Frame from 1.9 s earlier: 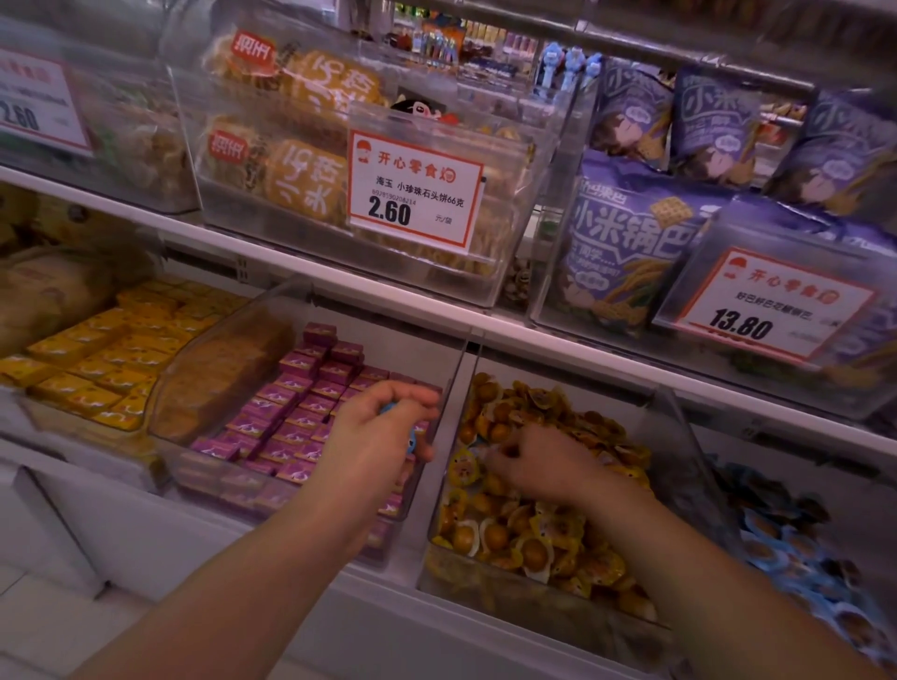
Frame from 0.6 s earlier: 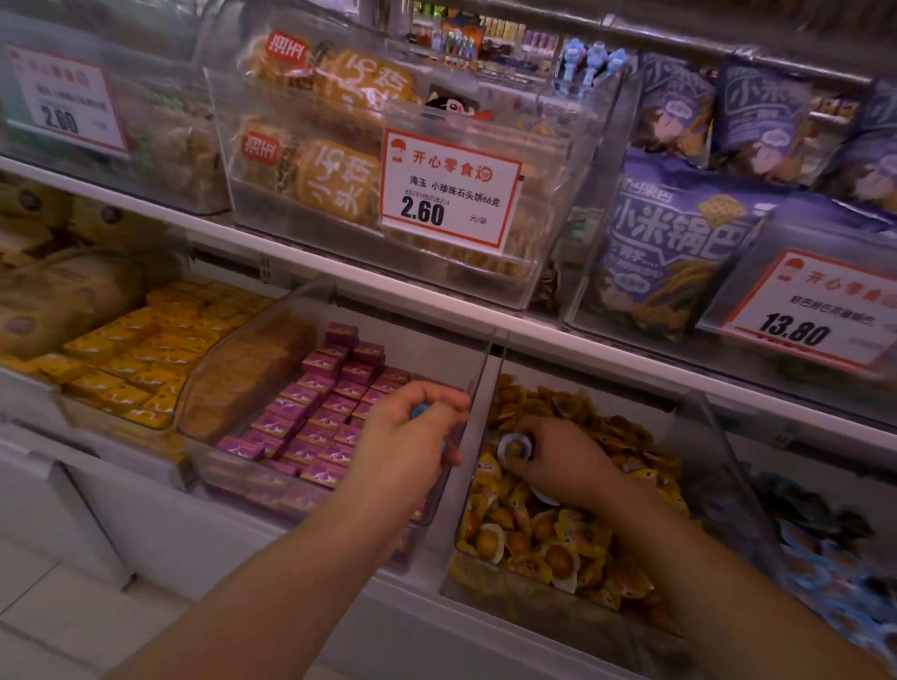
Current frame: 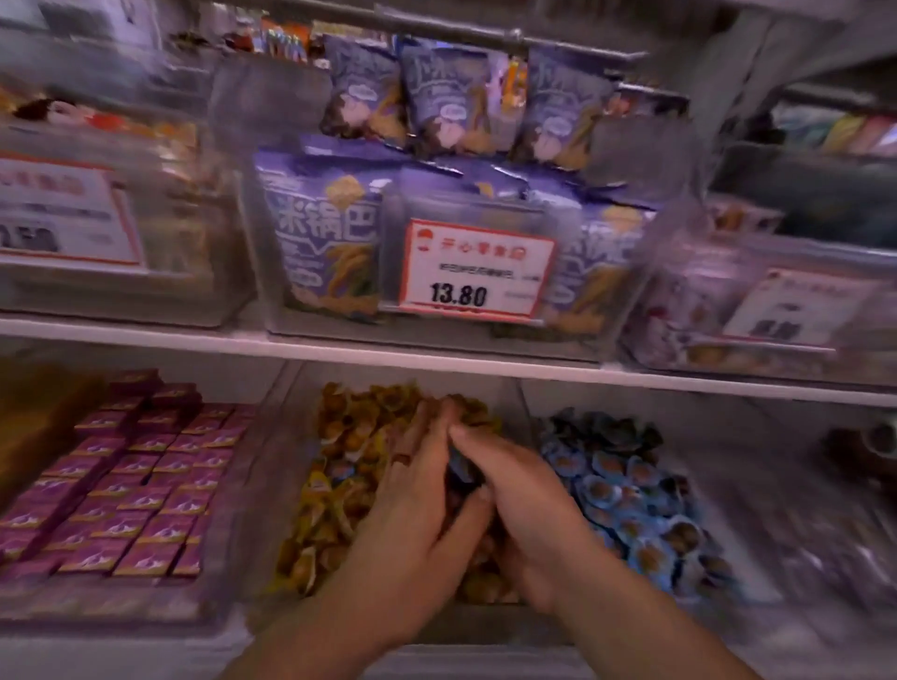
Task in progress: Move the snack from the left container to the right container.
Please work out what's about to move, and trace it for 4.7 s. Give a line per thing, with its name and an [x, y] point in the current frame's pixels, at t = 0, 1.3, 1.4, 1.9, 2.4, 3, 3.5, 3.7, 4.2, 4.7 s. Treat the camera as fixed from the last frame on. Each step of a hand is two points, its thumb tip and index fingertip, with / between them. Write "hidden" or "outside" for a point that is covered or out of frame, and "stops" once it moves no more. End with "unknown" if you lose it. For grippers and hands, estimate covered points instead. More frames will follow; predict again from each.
blue egg snack pack: hidden [335, 466] [335, 466] [331, 453] [333, 472] [390, 475] [361, 448] [346, 475] [399, 417] [334, 522]
left hand: [493, 484]/[459, 394] [214, 474]/[234, 436] [215, 462]/[230, 429] [239, 456]/[253, 425] [232, 439]/[244, 418] [248, 443]/[275, 427] [392, 540]/[383, 522] [368, 520]/[363, 495] [344, 456]/[337, 429] [355, 466]/[372, 461]
right hand: [446, 428]/[427, 432] [339, 486]/[326, 443] [337, 476]/[335, 425] [332, 474]/[340, 440] [338, 510]/[325, 464] [395, 487]/[389, 471] [369, 453]/[370, 441] [350, 498]/[346, 469] [390, 437]/[389, 421] [393, 425]/[365, 417]

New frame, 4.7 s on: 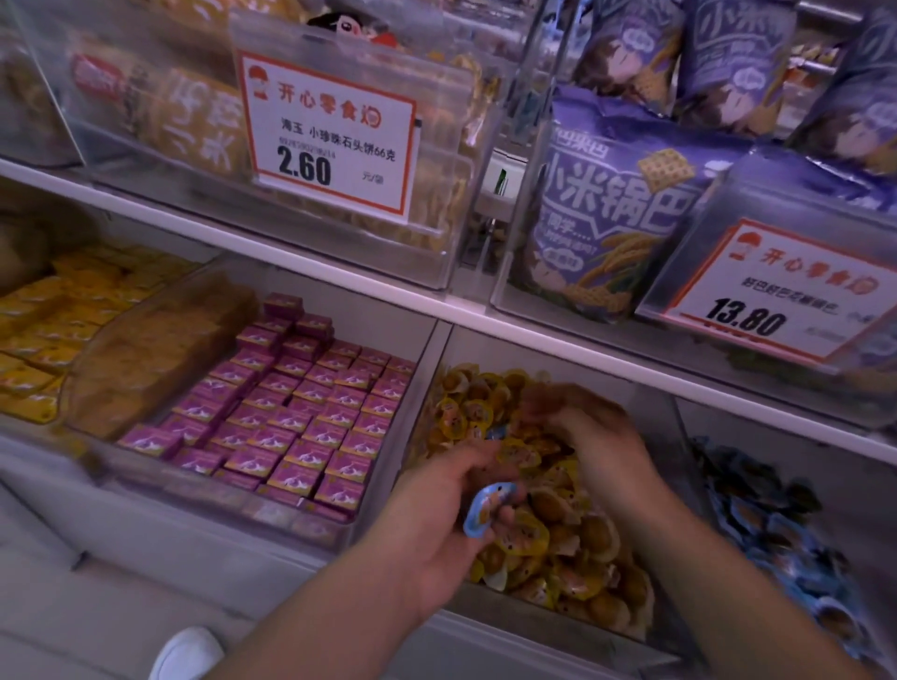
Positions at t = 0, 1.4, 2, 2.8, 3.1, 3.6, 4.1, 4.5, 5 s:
blue egg snack pack: [488, 509] [477, 508] [476, 525] [475, 518] [475, 517] [479, 513] hidden hidden hidden
blue egg snack pack: hidden [528, 433] [475, 440] [473, 451] [473, 449] [467, 460] [531, 491] hidden hidden
left hand: [501, 451]/[515, 449] [493, 456]/[484, 466] [490, 438]/[506, 453] [484, 446]/[502, 451] [484, 443]/[499, 445] [470, 423]/[501, 448] [508, 425]/[523, 416] [684, 460]/[670, 415] [558, 464]/[562, 463]
right hand: [537, 416]/[511, 401] [529, 430]/[515, 419] [539, 454]/[516, 400] [513, 402]/[512, 391] [450, 427]/[452, 403] [463, 434]/[466, 413] [564, 445]/[519, 446] [614, 480]/[607, 455] [779, 443]/[773, 439]

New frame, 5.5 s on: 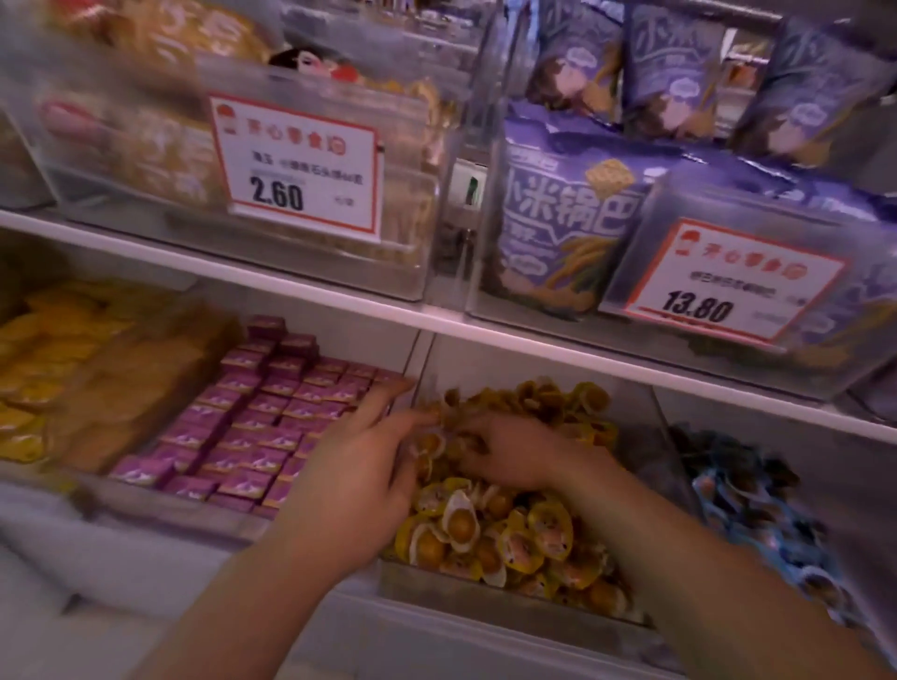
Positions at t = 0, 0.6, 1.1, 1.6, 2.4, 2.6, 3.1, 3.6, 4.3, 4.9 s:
blue egg snack pack: hidden hidden hidden [521, 476] [532, 464] [535, 461] [543, 453] [521, 470] [505, 447] [718, 454]
left hand: [406, 460]/[437, 422] [408, 454]/[442, 418] [407, 450]/[441, 411] [409, 445]/[440, 413] [409, 446]/[437, 415] [411, 444]/[438, 414] [570, 479]/[540, 402] [522, 477]/[532, 416] [518, 449]/[514, 434] [646, 504]/[644, 454]
right hand: [445, 456]/[437, 430] [462, 470]/[461, 405] [454, 435]/[442, 424] [562, 524]/[514, 464] [452, 496]/[405, 439] [447, 480]/[433, 443] [559, 438]/[526, 433] [544, 458]/[532, 443] [573, 447]/[562, 431] [723, 451]/[716, 433]

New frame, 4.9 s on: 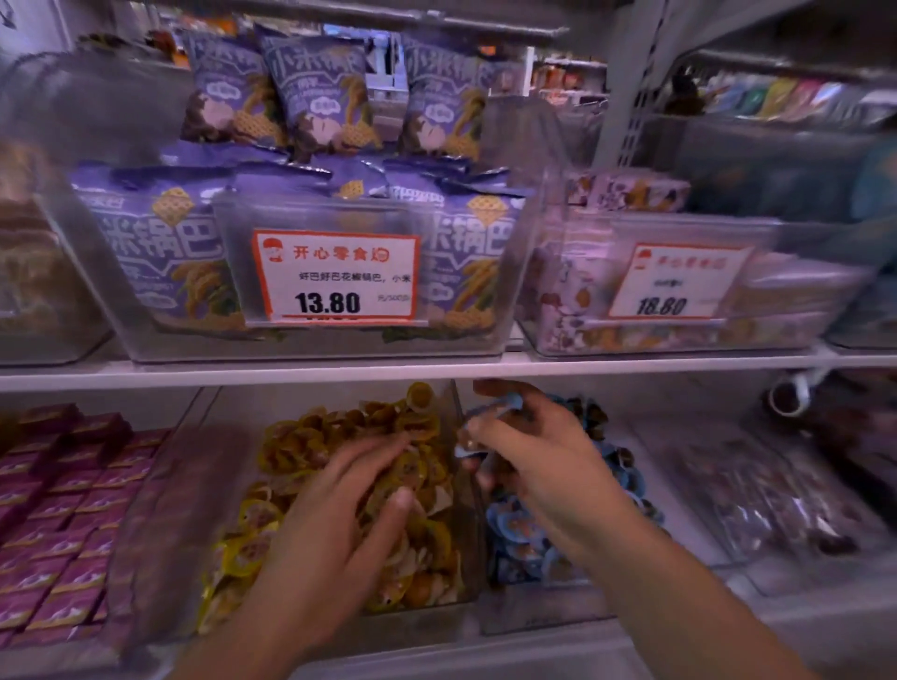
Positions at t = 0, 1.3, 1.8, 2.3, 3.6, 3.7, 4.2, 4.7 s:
bunch of blue egg snack packs: hidden hidden [398, 455] [398, 455] hidden hidden [375, 436] [284, 486]
left hand: [405, 491]/[415, 443] [436, 490]/[432, 428] [366, 484]/[329, 460] [375, 449]/[375, 435] [438, 483]/[433, 427] [441, 480]/[437, 441] [406, 455]/[407, 434] [300, 453]/[312, 446]
right hand: [467, 420]/[472, 404] [447, 455]/[448, 407] [448, 458]/[453, 409] [447, 461]/[454, 407] [448, 462]/[450, 410] [449, 463]/[450, 409] [438, 451]/[450, 408] [340, 462]/[314, 469]

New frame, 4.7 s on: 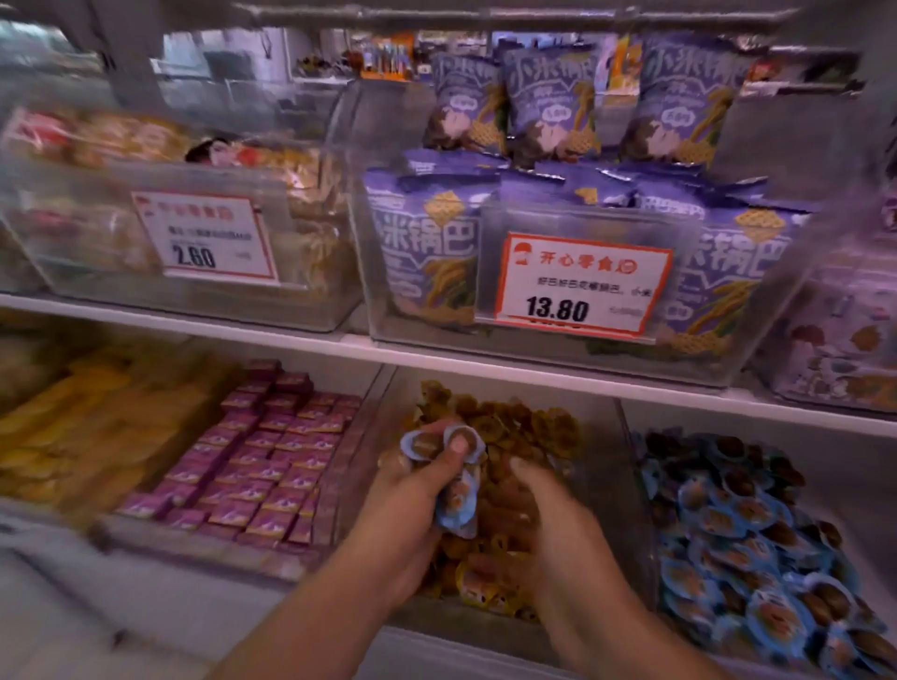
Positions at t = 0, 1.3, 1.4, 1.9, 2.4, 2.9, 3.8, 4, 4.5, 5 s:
bunch of blue egg snack packs: [448, 470] [503, 501] [498, 500] [508, 524] [533, 484] [533, 527] hidden hidden hidden hidden
left hand: [471, 443]/[479, 438] [463, 474]/[459, 416] [452, 481]/[470, 416] [467, 506]/[497, 419] [490, 510]/[482, 467] [513, 472]/[517, 451] [551, 449]/[569, 447] [577, 487]/[584, 470] [533, 471]/[528, 450] [530, 475]/[524, 447]
right hand: [505, 461]/[479, 461] [500, 460]/[496, 445] [503, 451]/[480, 455] [482, 465]/[482, 417] [553, 457]/[528, 447] [527, 483]/[507, 497] [735, 464]/[723, 451] [660, 477]/[641, 460] [654, 483]/[639, 467] [647, 471]/[631, 452]

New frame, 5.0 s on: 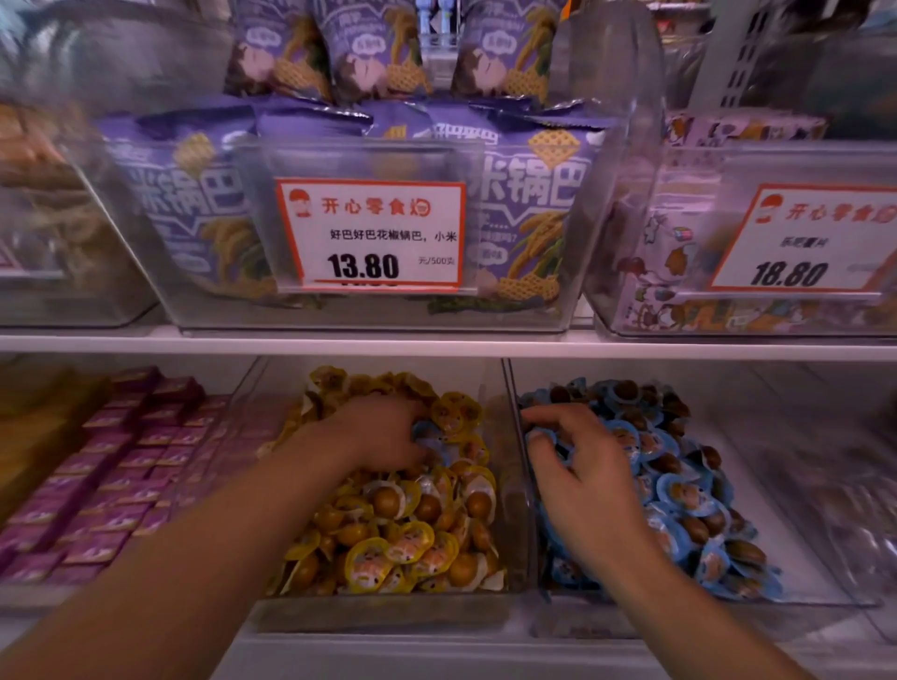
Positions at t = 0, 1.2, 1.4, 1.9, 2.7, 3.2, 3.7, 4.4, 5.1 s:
blue egg snack pack: [435, 442] [402, 396] [374, 413] [598, 396] hidden hidden hidden hidden hidden
blue egg snack pack: hidden hidden hidden hidden hidden [454, 483] [451, 463] [445, 425] [566, 449]
left hand: [437, 450]/[434, 422] [413, 404]/[412, 384] [386, 421]/[384, 394] [471, 513]/[472, 440] [431, 451]/[439, 378] [427, 474]/[454, 418] [455, 502]/[473, 440] [465, 428]/[458, 416] [425, 528]/[442, 520]
right hand: [535, 428]/[520, 412] [541, 419]/[529, 396] [540, 401]/[525, 379] [574, 407]/[578, 395] [530, 424]/[510, 416] [530, 424]/[510, 415] [530, 424]/[511, 416] [544, 411]/[534, 391] [565, 445]/[572, 426]

